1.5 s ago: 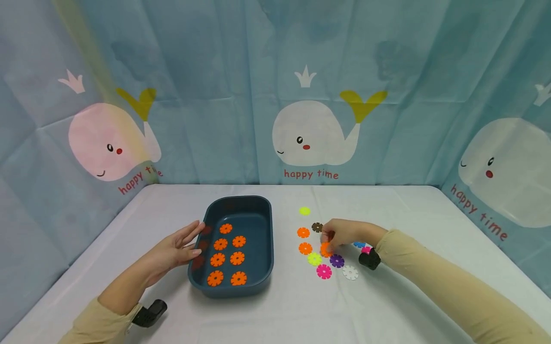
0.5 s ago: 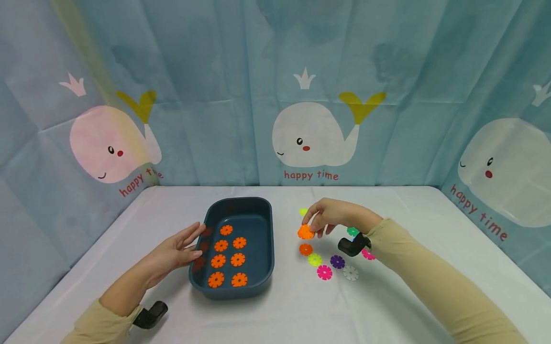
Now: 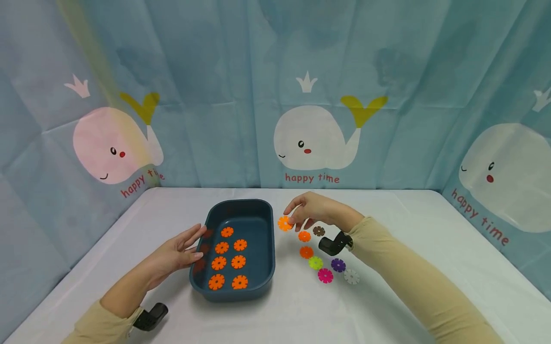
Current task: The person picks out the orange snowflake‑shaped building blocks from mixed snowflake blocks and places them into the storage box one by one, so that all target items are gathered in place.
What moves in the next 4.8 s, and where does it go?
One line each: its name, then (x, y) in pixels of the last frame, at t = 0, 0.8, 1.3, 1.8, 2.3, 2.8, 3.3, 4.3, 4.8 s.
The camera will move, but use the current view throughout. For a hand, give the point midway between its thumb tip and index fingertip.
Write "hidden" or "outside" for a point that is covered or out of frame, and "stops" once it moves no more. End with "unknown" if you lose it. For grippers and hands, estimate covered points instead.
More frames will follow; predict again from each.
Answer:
orange snowflake block: (285, 224) (253, 210) (246, 219) (243, 227) stops
right hand: (281, 221) (249, 205) (239, 215) (236, 223) (237, 218) (247, 200) (271, 201) (299, 238) (299, 239)

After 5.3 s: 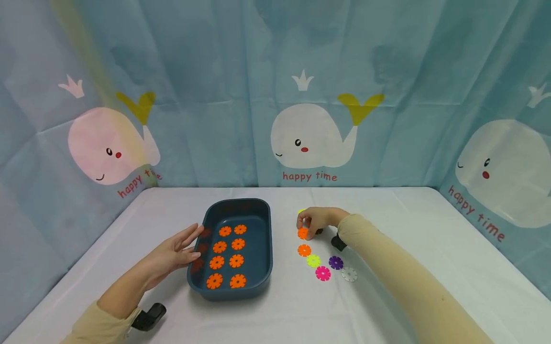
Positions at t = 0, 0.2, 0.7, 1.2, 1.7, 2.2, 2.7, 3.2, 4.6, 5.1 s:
orange snowflake block: (303, 233) (305, 232) (304, 232) (292, 226) (285, 226) (274, 228) (259, 239) (254, 255) (256, 278) (256, 278)
right hand: (298, 236) (299, 233) (301, 230) (282, 224) (274, 224) (264, 227) (250, 237) (244, 253) (236, 257) (258, 228)

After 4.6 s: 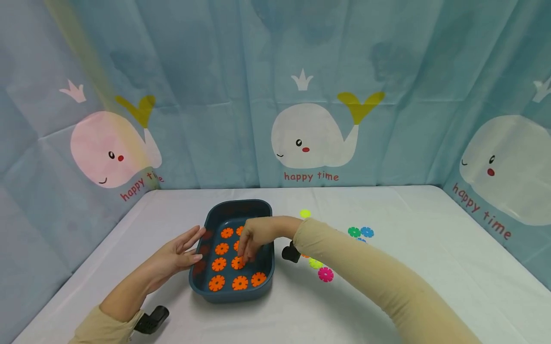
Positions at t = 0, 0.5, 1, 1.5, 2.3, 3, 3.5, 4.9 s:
orange snowflake block: (305, 255) (305, 255) (305, 255) (305, 255) (307, 252) (308, 251) (309, 249) (287, 227)
right hand: (238, 259) (260, 230) (285, 232) (303, 248) (302, 253) (303, 254) (305, 250) (279, 224)

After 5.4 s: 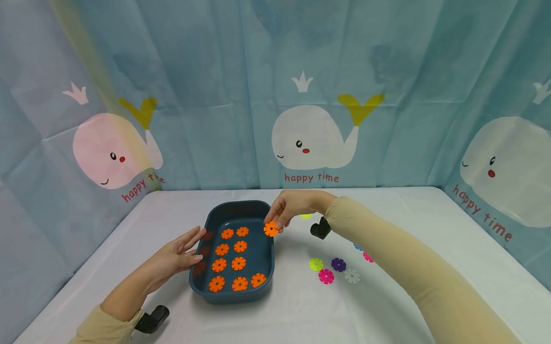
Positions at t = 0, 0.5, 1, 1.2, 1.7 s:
orange snowflake block: (271, 228) (254, 238) (255, 253) (257, 257) (256, 261)
right hand: (264, 227) (247, 237) (246, 252) (248, 256) (242, 248)

